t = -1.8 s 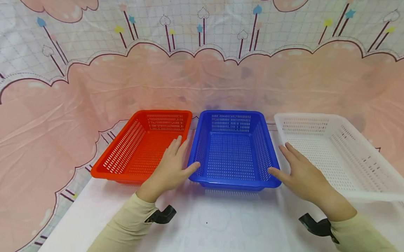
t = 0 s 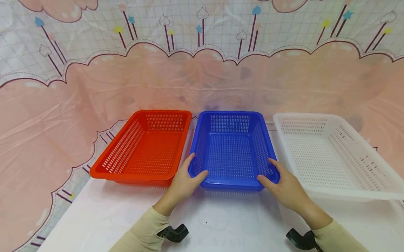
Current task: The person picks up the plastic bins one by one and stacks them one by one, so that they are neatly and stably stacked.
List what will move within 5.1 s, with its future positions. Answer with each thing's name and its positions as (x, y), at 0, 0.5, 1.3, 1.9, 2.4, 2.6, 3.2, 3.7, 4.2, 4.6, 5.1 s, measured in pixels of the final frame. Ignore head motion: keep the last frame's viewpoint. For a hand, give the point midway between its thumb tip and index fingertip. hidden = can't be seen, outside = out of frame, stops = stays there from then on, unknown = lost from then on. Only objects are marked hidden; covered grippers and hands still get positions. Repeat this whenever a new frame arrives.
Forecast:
blue plastic basket: (232, 150) (232, 139) (202, 129) (167, 127) (149, 131) (145, 131) (140, 130) (147, 135) (149, 145) stops
red plastic basket: (148, 147) (148, 147) (148, 147) (148, 147) (148, 147) (148, 147) (148, 147) (148, 147) (148, 147) (142, 182) (143, 182)
left hand: (196, 162) (190, 158) (148, 151) (112, 146) (90, 146) (84, 147) (82, 145) (92, 146) (91, 155) (97, 160) (101, 162)
right hand: (260, 167) (266, 161) (239, 156) (201, 152) (176, 152) (170, 153) (165, 153) (169, 154) (174, 156) (173, 159) (168, 162)

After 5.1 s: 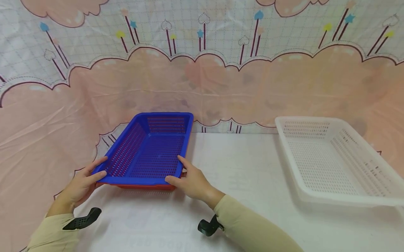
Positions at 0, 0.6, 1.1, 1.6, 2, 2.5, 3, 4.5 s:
blue plastic basket: (151, 149) (155, 148) (179, 147) (207, 148) (220, 149) stops
red plastic basket: (145, 186) (148, 187) (174, 187) (205, 190) (217, 190) (218, 193) (219, 192) (216, 191)
left hand: (103, 165) (107, 166) (134, 164) (164, 166) (180, 167) (181, 168) (182, 167) (191, 154)
right hand: (169, 166) (176, 166) (207, 166) (239, 168) (251, 169) (251, 171) (252, 172) (276, 165)

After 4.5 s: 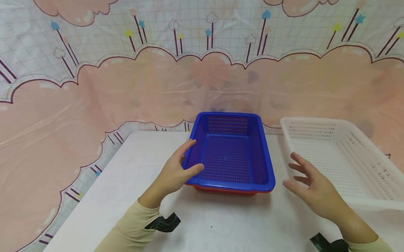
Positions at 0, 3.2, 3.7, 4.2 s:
white plastic basket: (341, 162) (344, 149) (324, 132) (287, 126)
left hand: (196, 153) (309, 178) (280, 161) (236, 154)

